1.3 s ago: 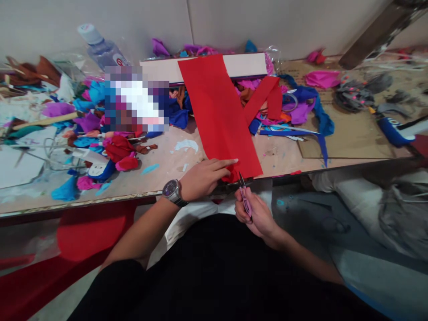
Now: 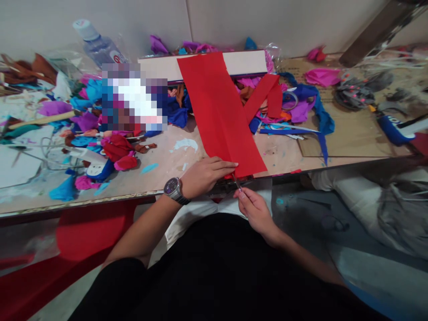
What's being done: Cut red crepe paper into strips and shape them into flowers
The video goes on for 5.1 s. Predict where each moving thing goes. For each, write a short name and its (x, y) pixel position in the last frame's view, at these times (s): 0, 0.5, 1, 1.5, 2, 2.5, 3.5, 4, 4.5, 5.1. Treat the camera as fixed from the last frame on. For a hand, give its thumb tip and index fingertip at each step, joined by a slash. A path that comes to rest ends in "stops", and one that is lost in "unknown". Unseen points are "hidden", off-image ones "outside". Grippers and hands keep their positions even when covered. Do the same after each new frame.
wide red crepe paper sheet: (221, 114) (220, 115) (220, 115) (217, 114) (211, 121) (212, 122) (210, 118) (212, 120) (214, 122) (209, 122)
pink thread snips: (241, 192) (242, 191) (243, 191) (246, 196) (236, 198) (228, 200) (255, 191) (287, 163) (258, 179) (226, 212)
left hand: (221, 172)/(236, 171) (221, 173)/(236, 171) (223, 173)/(236, 171) (218, 173)/(231, 170) (213, 181)/(215, 179) (209, 179)/(215, 172) (210, 174)/(210, 168) (210, 173)/(210, 166) (210, 180)/(211, 172) (210, 190)/(214, 180)
right hand: (239, 190)/(234, 198) (240, 190)/(235, 199) (240, 190)/(237, 200) (247, 187)/(237, 200) (236, 186)/(229, 202) (227, 191)/(216, 201) (263, 183)/(251, 206) (319, 156)/(280, 179) (272, 171)/(254, 187) (226, 207)/(220, 223)

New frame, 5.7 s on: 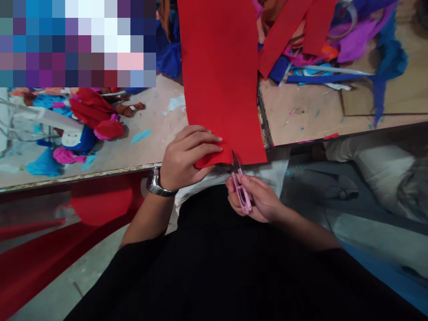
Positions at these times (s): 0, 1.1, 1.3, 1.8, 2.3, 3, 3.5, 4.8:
wide red crepe paper sheet: (220, 61) (218, 72) stops
pink thread snips: (241, 184) (239, 173) stops
left hand: (221, 165)/(220, 152) (221, 168)/(229, 161) (221, 168)/(230, 161) (221, 168)/(229, 161) (221, 169)/(229, 160) (221, 168)/(229, 161) (221, 168)/(228, 161) (225, 177)/(229, 158)
right hand: (239, 174)/(231, 191) (239, 164)/(232, 183) stops

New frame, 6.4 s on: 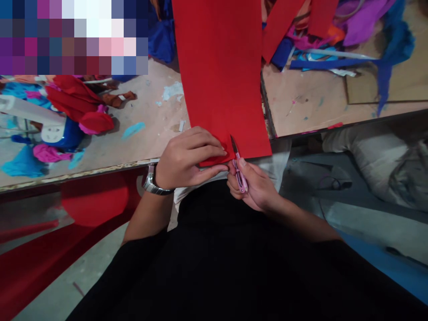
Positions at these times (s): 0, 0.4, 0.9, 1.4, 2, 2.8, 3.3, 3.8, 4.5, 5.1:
left hand: (228, 173)/(228, 158) (228, 174)/(228, 158) (228, 174)/(228, 159) (226, 177)/(226, 159) (224, 177)/(220, 157) (223, 182)/(221, 162) (222, 181)/(221, 160) (223, 183)/(221, 161) (221, 188)/(219, 165) (220, 186)/(218, 166)

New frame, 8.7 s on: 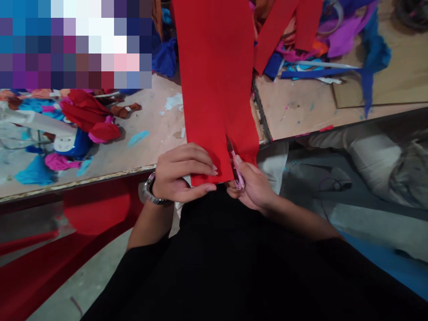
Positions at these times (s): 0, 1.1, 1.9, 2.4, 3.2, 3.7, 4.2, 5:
wide red crepe paper sheet: (217, 70) (218, 72) (219, 73) (219, 76) stops
left hand: (219, 191)/(217, 177) (212, 175)/(220, 162) (214, 176)/(221, 167) (215, 175)/(224, 168) (214, 175)/(224, 168) (217, 174)/(223, 160) (214, 174)/(221, 162) (210, 173)/(215, 160)

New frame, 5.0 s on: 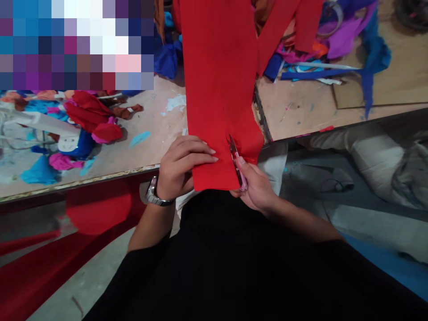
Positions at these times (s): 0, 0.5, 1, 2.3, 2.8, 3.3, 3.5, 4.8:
wide red crepe paper sheet: (221, 79) (219, 79) (218, 81) (225, 106) stops
pink thread snips: (238, 163) (236, 163) (228, 181) (241, 170) (243, 169) (243, 170) (243, 167) (240, 163)
left hand: (210, 173)/(215, 160) (211, 173)/(217, 160) (200, 162)/(203, 147) (214, 191)/(225, 178) (216, 192)/(227, 179) (216, 179)/(227, 165) (217, 174)/(229, 163) (214, 169)/(228, 156)
right hand: (238, 152)/(239, 175) (233, 155)/(236, 174) (225, 177)/(220, 192) (240, 168)/(233, 180) (242, 167)/(234, 179) (242, 167)/(238, 185) (242, 166)/(234, 181) (238, 162)/(234, 178)

